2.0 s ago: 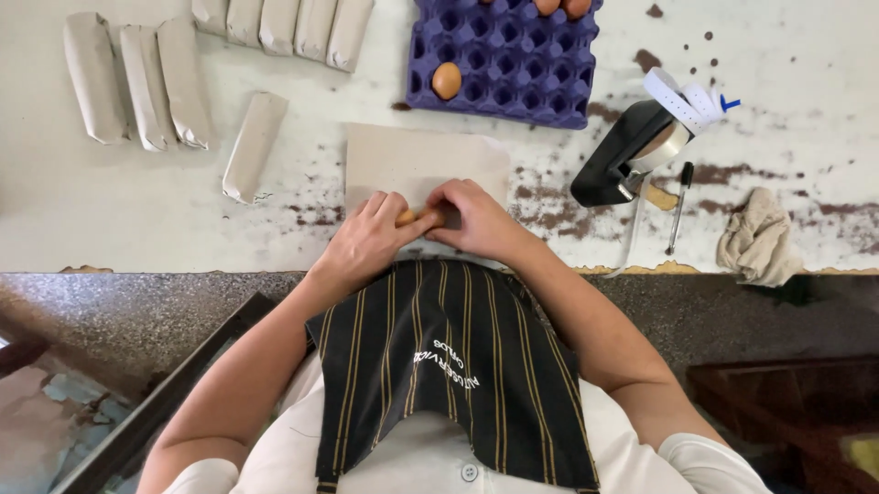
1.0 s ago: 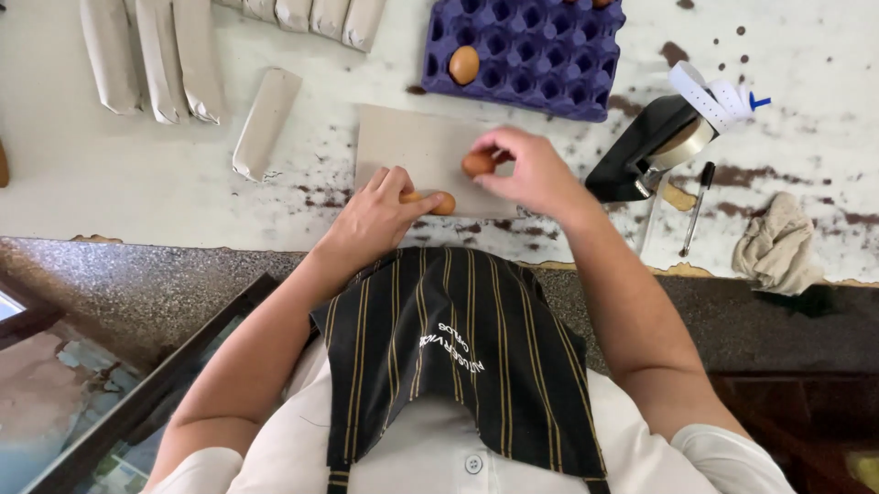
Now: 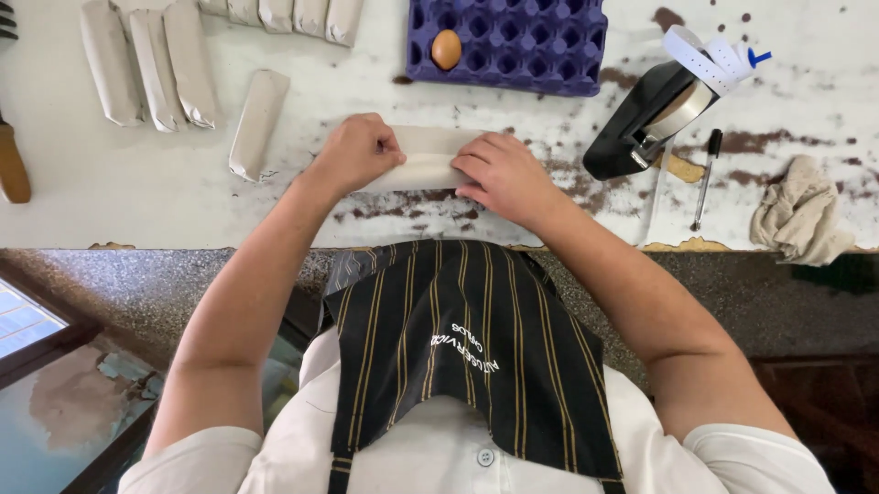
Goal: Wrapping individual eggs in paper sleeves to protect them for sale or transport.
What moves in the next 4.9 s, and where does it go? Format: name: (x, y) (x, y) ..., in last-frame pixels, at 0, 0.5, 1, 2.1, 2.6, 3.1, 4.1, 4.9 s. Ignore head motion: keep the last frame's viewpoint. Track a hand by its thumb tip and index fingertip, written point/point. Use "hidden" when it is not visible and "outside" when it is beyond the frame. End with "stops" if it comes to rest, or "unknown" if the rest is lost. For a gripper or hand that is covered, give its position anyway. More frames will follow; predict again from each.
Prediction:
paper sheet rolled into an egg sleeve: (427, 159) (431, 170) (432, 157) (435, 151) (431, 149) (434, 154) (420, 148) (443, 194)
left hand: (398, 159)/(394, 158) (403, 205)/(404, 172) (401, 175)/(397, 155) (409, 158)/(402, 144) (399, 163)/(380, 152) (378, 148)/(377, 138) (368, 130)/(363, 130) (443, 152)/(447, 139)
right hand: (454, 192)/(458, 166) (455, 199)/(458, 170) (457, 168)/(463, 154) (457, 156)/(468, 144) (468, 161)/(481, 138) (499, 146)/(487, 134) (458, 191)/(465, 174) (460, 171)/(462, 154)

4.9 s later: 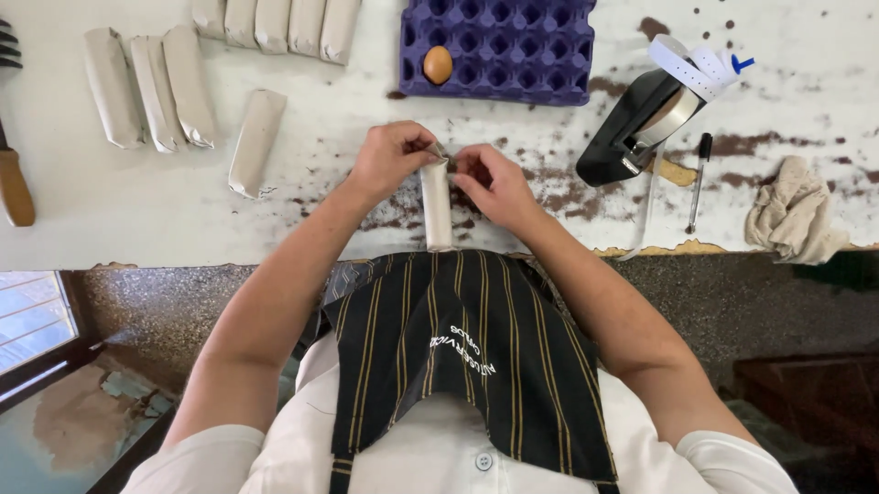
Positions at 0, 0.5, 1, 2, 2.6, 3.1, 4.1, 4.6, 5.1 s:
paper sheet rolled into an egg sleeve: (435, 200) (438, 198) (441, 205) (444, 203) (445, 206) (442, 208) (437, 211) (438, 204) (467, 206)
left hand: (436, 159)/(439, 147) (434, 157)/(434, 145) (425, 163)/(440, 170) (445, 169)/(448, 159) (446, 172)/(449, 162) (443, 173)/(445, 161) (437, 185)/(437, 168) (422, 183)/(436, 162) (443, 238)/(430, 236)
right hand: (453, 178)/(455, 161) (442, 153)/(441, 149) (453, 158)/(442, 160) (663, 139)/(631, 151) (610, 190)/(602, 205) (487, 181)/(482, 169) (443, 180)/(456, 156) (454, 169)/(450, 151) (492, 189)/(485, 164)

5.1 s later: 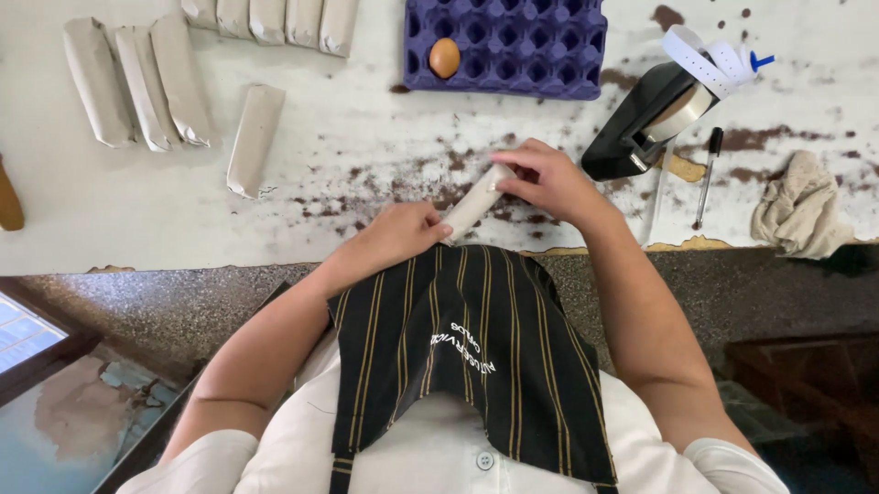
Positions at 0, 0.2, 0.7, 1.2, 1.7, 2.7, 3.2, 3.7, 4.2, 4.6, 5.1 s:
paper sheet rolled into an egg sleeve: (474, 203) (481, 210) (445, 194) (448, 205) (447, 201) (449, 200) (447, 202) (446, 210) (445, 211) (443, 210) (447, 203)
left hand: (449, 237)/(436, 234) (450, 212)/(443, 210) (446, 149)/(454, 138) (433, 169)/(461, 160) (457, 165)/(455, 154) (457, 163)/(453, 153) (456, 162)/(454, 153) (446, 169)/(453, 160) (450, 172)/(451, 168) (434, 185)/(448, 166) (429, 167)/(449, 135)
right hand: (500, 186)/(493, 161) (513, 219)/(518, 193) (445, 212)/(460, 207) (450, 173)/(455, 155) (467, 178)/(470, 145) (625, 166)/(618, 191) (576, 194)/(575, 193) (459, 178)/(446, 126) (442, 181)/(456, 153) (453, 184)/(462, 167) (433, 173)/(449, 155)

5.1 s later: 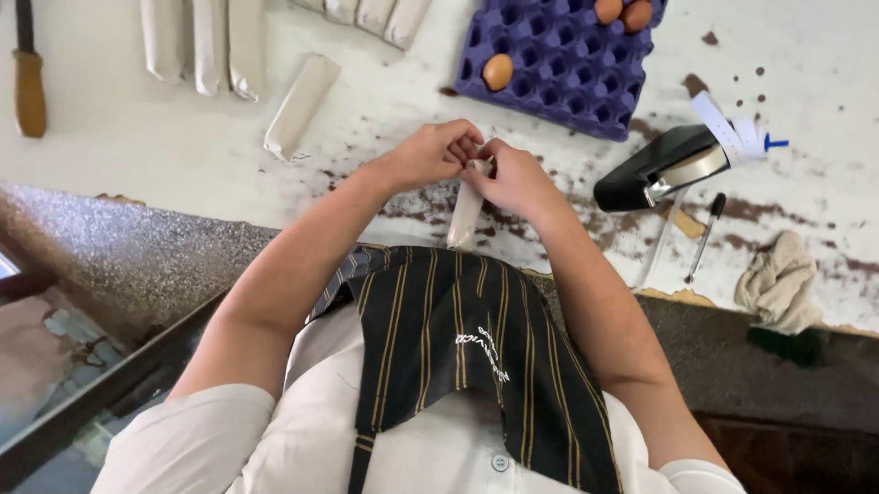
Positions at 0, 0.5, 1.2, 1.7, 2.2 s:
paper sheet rolled into an egg sleeve: (467, 206) (443, 156) (341, 100) (315, 68) (290, 40)
paper-wrapped egg roll: (301, 107) (297, 104) (313, 100) (288, 67) (262, 37)
left hand: (456, 169)/(482, 143) (298, 155)/(272, 122) (322, 153)/(304, 124) (263, 82)/(224, 26) (243, 83)/(218, 34)
right hand: (462, 173)/(478, 161) (467, 180)/(477, 149) (335, 156)/(347, 107) (298, 125)/(271, 81) (262, 104)/(251, 40)

